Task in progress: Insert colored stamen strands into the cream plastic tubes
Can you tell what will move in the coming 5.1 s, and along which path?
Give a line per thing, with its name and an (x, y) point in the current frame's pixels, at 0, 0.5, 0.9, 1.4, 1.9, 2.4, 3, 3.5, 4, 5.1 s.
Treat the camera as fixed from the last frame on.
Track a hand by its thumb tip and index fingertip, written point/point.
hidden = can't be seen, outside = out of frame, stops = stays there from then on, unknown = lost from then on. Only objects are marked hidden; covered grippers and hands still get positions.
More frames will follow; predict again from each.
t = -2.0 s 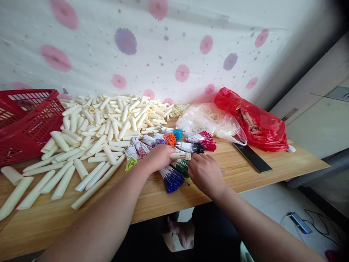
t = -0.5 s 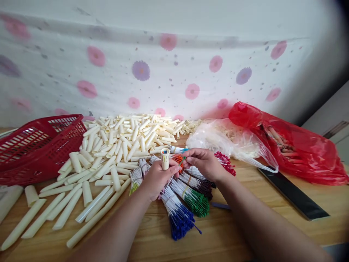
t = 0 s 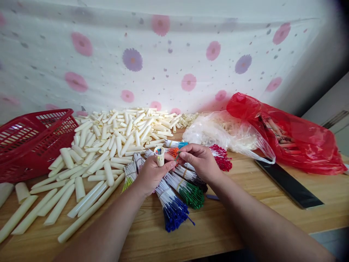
cream slotted plastic tube: (160, 156) (163, 166) (168, 170) (169, 166) (171, 159) (175, 158) (174, 156) (178, 169) (185, 187) (177, 166)
green-tipped strand: (174, 159) (219, 192) (188, 177) (188, 176) (183, 160) hidden hidden hidden hidden hidden
left hand: (176, 162)/(175, 168) (174, 159)/(174, 160) (178, 162)/(178, 162) (177, 163)/(178, 160) (175, 162)/(174, 153) (173, 163)/(176, 151) (173, 161)/(170, 151) (174, 168)/(177, 170) (178, 181)/(186, 183) (183, 172)/(178, 176)
right hand: (179, 155)/(180, 156) (239, 208)/(232, 201) (199, 191)/(193, 192) (194, 185)/(189, 188) (186, 162)/(182, 160) (188, 159)/(186, 160) (185, 157)/(183, 161) (209, 168)/(207, 171) (202, 180)/(202, 181) (197, 172)/(197, 177)

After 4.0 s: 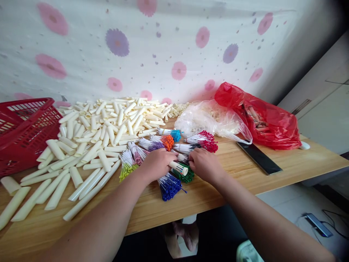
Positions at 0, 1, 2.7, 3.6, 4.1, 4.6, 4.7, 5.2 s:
cream slotted plastic tube: (178, 167) (170, 149) (162, 148) (163, 145) (165, 142) (163, 140) (157, 139) (183, 163)
brown-tipped strand: hidden hidden (207, 149) (172, 143) hidden hidden hidden hidden
left hand: (171, 163)/(178, 165) (175, 153)/(171, 157) (169, 145)/(165, 150) (169, 146)/(166, 145) (169, 145)/(164, 140) (162, 142)/(158, 140) (159, 142)/(157, 143) (177, 155)/(184, 151)
right hand: (192, 160)/(192, 162) (188, 152)/(187, 156) (208, 155)/(211, 147) (176, 143)/(171, 142) (175, 140)/(174, 143) (187, 130)/(183, 130) (200, 127)/(195, 126) (196, 146)/(194, 148)

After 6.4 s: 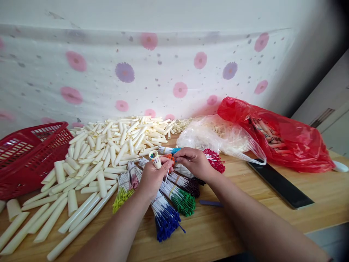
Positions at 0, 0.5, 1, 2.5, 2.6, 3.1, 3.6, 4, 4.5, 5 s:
cream slotted plastic tube: (155, 159) (156, 160) (167, 173) (171, 162) (172, 163) (173, 161) (168, 155) (170, 166) (173, 169) (173, 169)
black-tipped strand: (168, 170) (171, 174) (214, 168) (181, 159) (181, 162) hidden hidden hidden hidden hidden
left hand: (172, 160)/(172, 167) (175, 164)/(176, 170) (177, 166)/(175, 169) (170, 165)/(171, 155) (171, 167)/(172, 156) (171, 165)/(169, 153) (166, 160)/(165, 153) (169, 167)/(171, 169) stops
right hand: (176, 158)/(173, 158) (176, 162)/(173, 160) (224, 170)/(224, 168) (187, 160)/(183, 161) (184, 163)/(182, 163) (184, 160)/(182, 162) (212, 141)/(207, 139) (206, 161)/(206, 160) (199, 159)/(198, 160) (206, 152)/(204, 153)

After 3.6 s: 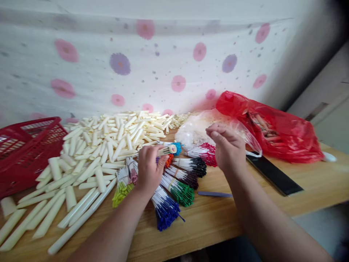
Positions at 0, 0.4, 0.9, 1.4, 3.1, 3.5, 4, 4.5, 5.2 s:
cream slotted plastic tube: (167, 150) (169, 161) (172, 163) (173, 163) (158, 155) (161, 159) (165, 163) (167, 164) (170, 166)
red-tipped strand: hidden hidden hidden hidden (167, 168) (173, 157) (204, 174) (185, 172) (181, 169)
left hand: (166, 155)/(164, 148) (168, 162)/(171, 164) (167, 164)/(172, 164) (166, 164)/(172, 164) (174, 158)/(174, 167) (175, 158)/(176, 163) (174, 160)/(172, 163) stops
right hand: (212, 135)/(206, 133) (204, 156)/(204, 155) (198, 154)/(197, 155) (204, 147)/(202, 148) (175, 154)/(170, 145) (176, 153)/(177, 155) (214, 186)/(211, 178) (197, 179)/(189, 184) (188, 176)/(184, 174)

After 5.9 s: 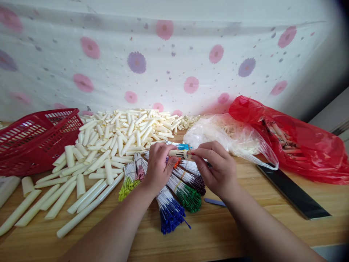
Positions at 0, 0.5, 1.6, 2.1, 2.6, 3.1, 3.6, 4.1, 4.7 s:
cream slotted plastic tube: (179, 154) (180, 155) (171, 152) (166, 161) (159, 159) (158, 159) (162, 157) (176, 159) (182, 170)
small cream plastic insert: hidden hidden hidden hidden hidden hidden (179, 130) (192, 154) (196, 143)
left hand: (179, 159)/(178, 148) (180, 158)/(177, 148) (165, 154)/(176, 160) (160, 149)/(173, 170) (158, 148)/(167, 169) (154, 146)/(165, 168) (159, 145)/(167, 163) (166, 150)/(168, 163) (171, 154)/(171, 171)
right hand: (196, 157)/(191, 154) (193, 156)/(191, 159) (207, 149)/(201, 149) (198, 152)/(192, 151) (179, 125)/(179, 124) unknown

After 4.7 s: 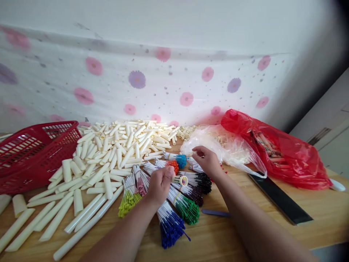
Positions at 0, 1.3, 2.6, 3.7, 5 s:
cream slotted plastic tube: (181, 180) (169, 172) (168, 170) (166, 163) (164, 164)
left hand: (171, 165)/(171, 181) (165, 160)/(167, 178) (162, 159)/(165, 178) (180, 168)/(177, 170) (182, 170)/(182, 169)
right hand: (193, 151)/(191, 148) (238, 191)/(234, 191) (219, 136)/(220, 132) (181, 164)/(182, 166) (189, 163)/(189, 164)

